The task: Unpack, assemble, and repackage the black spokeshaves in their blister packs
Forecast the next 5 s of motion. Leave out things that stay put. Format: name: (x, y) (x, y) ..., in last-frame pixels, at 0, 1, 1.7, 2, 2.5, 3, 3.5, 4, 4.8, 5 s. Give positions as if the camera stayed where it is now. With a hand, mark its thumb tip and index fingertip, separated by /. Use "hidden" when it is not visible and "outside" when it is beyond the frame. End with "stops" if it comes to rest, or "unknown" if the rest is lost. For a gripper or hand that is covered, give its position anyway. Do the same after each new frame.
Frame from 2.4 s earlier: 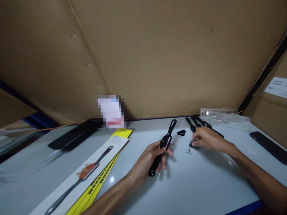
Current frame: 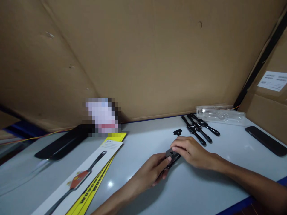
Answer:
black spokeshave body: (172, 157) (170, 155) (166, 150) (167, 151) (167, 150) (165, 149) (165, 150) (167, 150) (170, 155) (171, 155)
steel spokeshave blade: (170, 153) (168, 152) (164, 147) (166, 148) (166, 149) (164, 147) (164, 148) (165, 148) (169, 153) (170, 153)
black blade cap: (178, 132) (178, 132) (178, 132) (178, 132) (178, 132) (178, 132) (177, 133) (183, 136) (172, 147) (175, 141)
left hand: (176, 156)/(169, 168) (175, 155)/(168, 165) (172, 150)/(164, 163) (173, 150)/(169, 161) (171, 149)/(168, 164) (168, 149)/(164, 163) (169, 149)/(164, 164) (170, 149)/(165, 160) (172, 154)/(169, 162) (174, 155)/(170, 163)
right hand: (172, 148)/(172, 156) (173, 146)/(168, 146) (177, 141)/(177, 140) (173, 151)/(175, 154) (174, 147)/(176, 152) (186, 142)/(184, 145) (180, 136)/(175, 134) (182, 139)/(181, 138) (174, 145)/(173, 150) (176, 142)/(175, 145)

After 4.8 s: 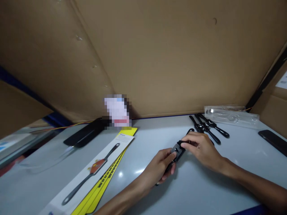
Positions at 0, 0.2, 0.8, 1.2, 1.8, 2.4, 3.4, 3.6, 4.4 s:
black spokeshave body: (178, 152) (179, 153) (176, 152) (176, 153) (173, 146) (176, 149) (175, 147) (175, 147) (171, 145)
black blade cap: (181, 144) (184, 138) (178, 147) (178, 150) (173, 144) (176, 146) (175, 145) (175, 145) (172, 143)
left hand: (180, 151)/(177, 159) (182, 153)/(177, 161) (179, 150)/(179, 158) (177, 148)/(179, 157) (176, 148)/(172, 154) (180, 147)/(181, 157) (180, 146)/(177, 157) (179, 146)/(176, 158) (176, 144)/(173, 154)
right hand: (182, 143)/(181, 147) (184, 140)/(183, 143) (180, 147)/(184, 144) (180, 148)/(183, 149) (183, 139)/(185, 141) (176, 147)/(181, 154) (180, 142)/(184, 154) (179, 143)/(184, 154) (194, 134)/(194, 139)

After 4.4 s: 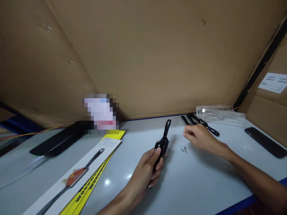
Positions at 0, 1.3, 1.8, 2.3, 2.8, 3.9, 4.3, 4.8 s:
black spokeshave body: (161, 148) (170, 162) stops
black blade cap: (161, 146) (169, 161) (169, 160) (168, 161) (168, 159) hidden hidden (169, 161)
small silver screw: (187, 132) (166, 156) stops
left hand: (166, 146)/(163, 157) (173, 158)/(168, 167) (170, 158)/(167, 167) (174, 158)/(167, 168) (173, 161)/(166, 170) (171, 163)/(173, 164) (170, 161)/(173, 163) (170, 160)/(173, 159)
right hand: (185, 135)/(185, 139) (169, 152)/(168, 157) (169, 153)/(169, 158) (172, 158)/(172, 165) (172, 156)/(168, 161) (169, 155)/(169, 162) (170, 156)/(169, 163) (170, 153)/(172, 159)

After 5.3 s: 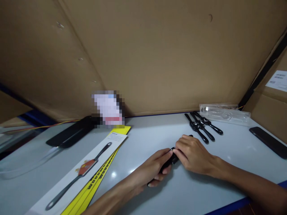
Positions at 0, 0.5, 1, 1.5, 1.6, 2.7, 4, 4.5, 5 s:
black spokeshave body: (173, 158) (172, 158) (173, 158) (174, 157) (174, 153) (173, 152) stops
black blade cap: (173, 156) (172, 156) (173, 155) (173, 155) (174, 152) (173, 151) stops
left hand: (176, 149)/(176, 157) (174, 159)/(173, 160) (176, 158)/(175, 158) (176, 160)/(175, 160) (177, 160)/(174, 159) (173, 147)/(169, 160) stops
right hand: (174, 150)/(179, 156) (178, 153)/(172, 159) (180, 153)/(178, 161) (181, 150)/(178, 158) (183, 144)/(175, 149) (182, 144)/(171, 144) (180, 153)/(174, 157) (183, 147)/(171, 146) (182, 149)/(178, 153)

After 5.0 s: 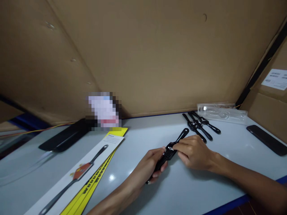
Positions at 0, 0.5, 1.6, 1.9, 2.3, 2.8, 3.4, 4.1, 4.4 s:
black spokeshave body: (170, 152) (171, 151) (171, 152) (171, 151) (171, 151) (172, 152) (172, 152) (167, 144) (166, 144)
black blade cap: (169, 150) (171, 150) (171, 151) (171, 150) (171, 150) (172, 151) (172, 151) (166, 143) (165, 142)
small silver screw: (171, 148) (171, 149) (171, 149) (170, 148) (171, 148) (172, 149) (172, 150) (165, 142) (164, 142)
left hand: (170, 147)/(166, 162) (170, 147)/(166, 161) (168, 149)/(163, 162) (168, 150)/(164, 161) (169, 153)/(166, 160) (169, 155)/(167, 159) (169, 150)/(166, 163) (164, 144)/(161, 155) (163, 143)/(164, 153)
right hand: (180, 149)/(175, 154) (182, 144)/(169, 141) (181, 138)/(176, 141) (181, 142)/(177, 145) (180, 143)/(171, 142) (180, 146)/(170, 148) (180, 143)/(169, 145) (183, 137)/(179, 139) (173, 147)/(174, 149)

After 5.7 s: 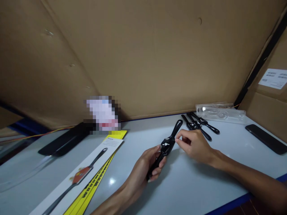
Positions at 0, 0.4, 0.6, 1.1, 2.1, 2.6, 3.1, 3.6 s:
black spokeshave body: (167, 146) (169, 148) (169, 149) (169, 150) (170, 152) (170, 152) (170, 151) (168, 150)
black blade cap: (167, 145) (168, 147) (168, 148) (169, 149) (170, 150) (170, 149) (169, 149) (168, 148)
silver thumb screw: (177, 139) (175, 139) (171, 141) (171, 142) (171, 146) stops
left hand: (164, 146)/(162, 156) (167, 145)/(163, 158) (167, 146)/(163, 160) (167, 147)/(164, 160) (170, 147)/(167, 163) (169, 146)/(166, 162) (171, 146)/(168, 161) (169, 144)/(165, 163)
right hand: (177, 139)/(176, 143) (178, 140)/(171, 141) (177, 142)/(168, 140) (176, 144)/(170, 142) (168, 154)/(169, 148) (173, 150)/(170, 148) (171, 145)/(174, 152) (171, 151)/(174, 156)

